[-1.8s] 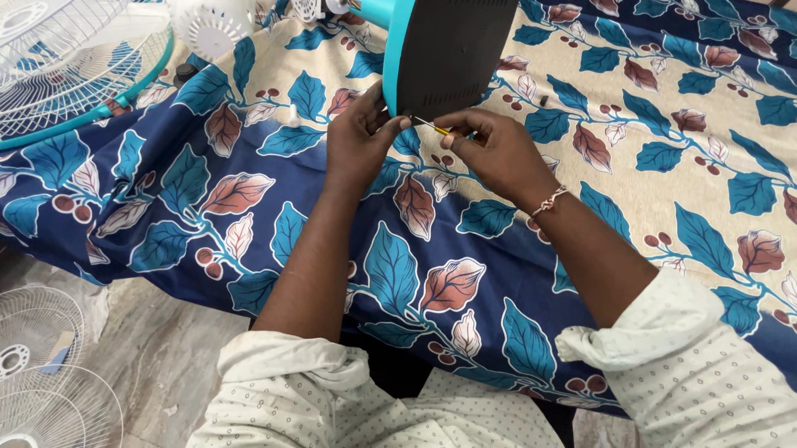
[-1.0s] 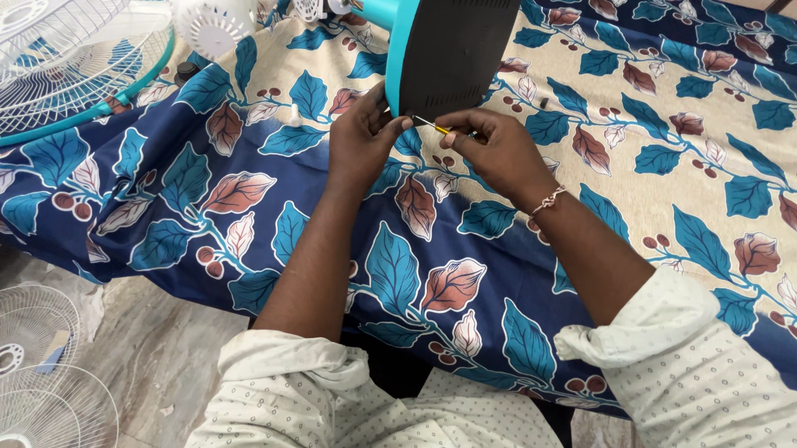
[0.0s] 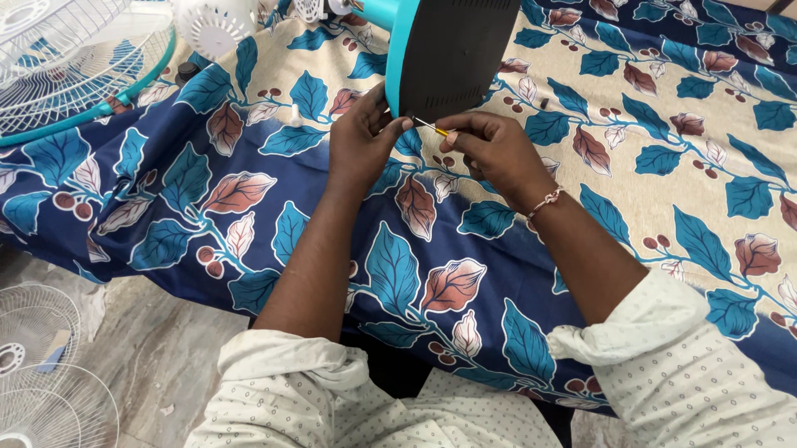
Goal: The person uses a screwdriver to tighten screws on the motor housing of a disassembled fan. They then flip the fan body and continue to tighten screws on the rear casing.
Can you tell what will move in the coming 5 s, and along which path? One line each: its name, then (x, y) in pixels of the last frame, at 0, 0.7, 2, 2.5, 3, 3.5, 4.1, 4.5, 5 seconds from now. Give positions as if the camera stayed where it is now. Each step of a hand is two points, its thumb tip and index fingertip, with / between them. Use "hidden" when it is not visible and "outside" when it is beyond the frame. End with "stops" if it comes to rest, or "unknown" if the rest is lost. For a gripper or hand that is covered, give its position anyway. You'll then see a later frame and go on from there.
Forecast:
yellow-handled screwdriver: (442, 132) (445, 132) (426, 136) (422, 141) (422, 141) (421, 134) (421, 140) (426, 141) (421, 133)
left hand: (409, 121)/(391, 79) (407, 124)/(388, 80) (396, 126)/(379, 84) (394, 125)/(374, 84) (394, 131)/(379, 89) stops
right hand: (451, 138)/(439, 126) (447, 144)/(449, 126) (430, 145)/(435, 148) (422, 134)/(425, 150) (428, 138)/(423, 153) (425, 145)/(432, 138) (423, 148)/(420, 140) (420, 146)/(420, 133) (425, 145)/(421, 125)

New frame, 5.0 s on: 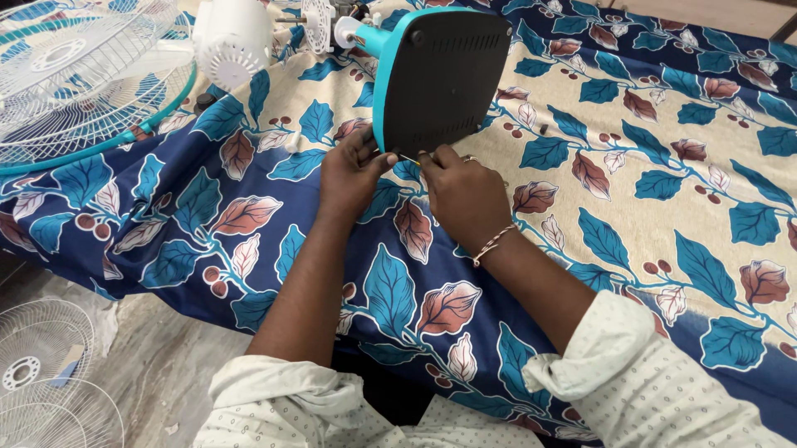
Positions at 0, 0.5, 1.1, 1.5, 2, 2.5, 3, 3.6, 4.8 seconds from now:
yellow-handled screwdriver: (422, 163) (425, 167) (434, 176) (421, 162) (433, 168) (406, 170) (412, 161) (411, 170) (412, 172)
left hand: (394, 160)/(384, 125) (395, 156)/(382, 119) (395, 160)/(388, 136) (392, 155)/(382, 124) (398, 157)/(390, 123) (394, 130)/(380, 102) (395, 126)/(382, 102) (392, 123)/(380, 101) (394, 130)/(378, 105)
right hand: (426, 175)/(423, 156) (422, 172)/(423, 166) (419, 168)/(414, 173) (434, 177)/(426, 159) (422, 169)/(427, 159) (411, 167)/(408, 164) (427, 173)/(426, 162) (408, 178)/(418, 174) (419, 168)/(415, 179)

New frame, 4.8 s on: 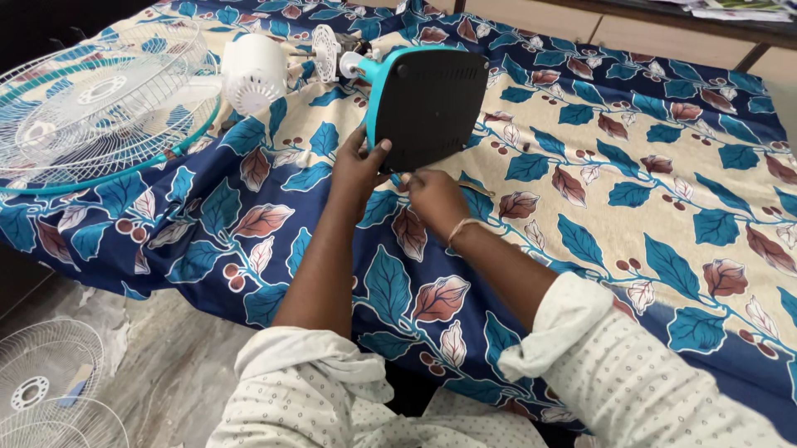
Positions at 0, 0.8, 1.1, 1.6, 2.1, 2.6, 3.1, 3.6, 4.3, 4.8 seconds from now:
teal fan body with black base plate: (418, 105) (416, 104) (413, 94) (416, 106) (414, 106) (416, 103) (416, 114) (396, 112) (362, 75) (355, 90)
yellow-handled screwdriver: (405, 180) (483, 180) (483, 180) (483, 180) (483, 180) (486, 146) (486, 119) (466, 105) (445, 82) (451, 113)
small black rubber foot: (526, 147) (526, 147) (526, 152) (491, 141) hidden hidden hidden hidden hidden hidden
left hand: (388, 143)/(373, 124) (380, 141)/(362, 143) (425, 135)/(411, 145) (478, 146)/(469, 156) (467, 134)/(470, 138) (455, 133)/(456, 136) (459, 145)/(459, 153) (452, 132)/(460, 143) (416, 106)/(419, 99) (413, 112)/(415, 108)
right hand: (410, 177)/(408, 187) (505, 143)/(508, 138) (515, 151)/(513, 145) (499, 142)/(495, 133) (475, 146)/(473, 140) (490, 149)/(494, 147) (462, 130)/(469, 132) (444, 112)/(452, 120) (425, 79)/(429, 91) (454, 110)/(451, 109)

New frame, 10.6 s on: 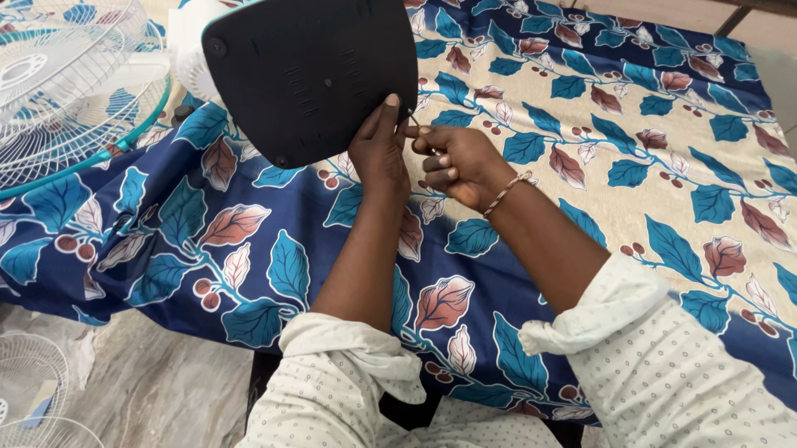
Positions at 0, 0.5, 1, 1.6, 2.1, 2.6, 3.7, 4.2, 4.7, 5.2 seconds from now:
yellow-handled screwdriver: (427, 138) (422, 119) (428, 135) (423, 136) (444, 114) (425, 110) (447, 138) (453, 122) (443, 118) (440, 116)
right hand: (426, 138)/(410, 135) (433, 164)/(429, 118) (425, 136)/(418, 128) (419, 139)/(422, 121) (407, 109)/(416, 119) (407, 124)/(410, 116) (430, 153)/(437, 150) (418, 117)/(423, 115) (411, 112)/(415, 118) (406, 117)/(411, 112)

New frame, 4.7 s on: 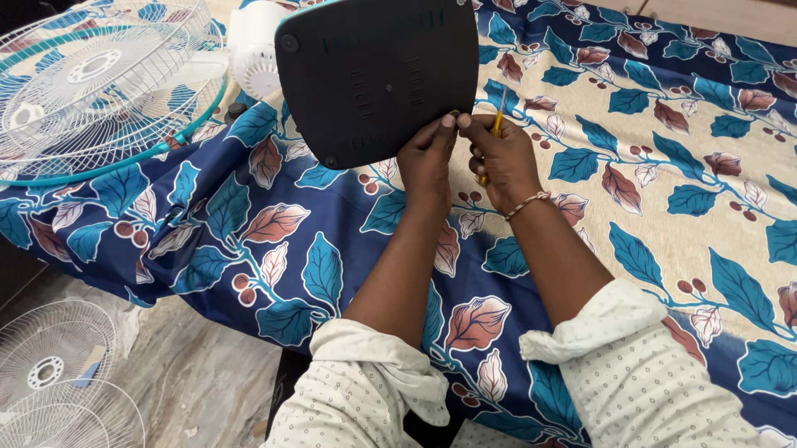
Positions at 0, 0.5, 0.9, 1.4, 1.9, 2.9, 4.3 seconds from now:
teal fan body with black base plate: (380, 80) (378, 79) (372, 80) (372, 80) (371, 82) (367, 82) (359, 82)
small black rubber foot: (456, 118) (452, 118) (481, 128) (475, 133) (465, 134) hidden hidden
right hand: (463, 119)/(466, 125) (458, 124)/(463, 119) (480, 126)/(477, 122) (475, 133)/(468, 139) (467, 134)/(465, 125) (459, 128)/(461, 128) (489, 137)/(477, 120)

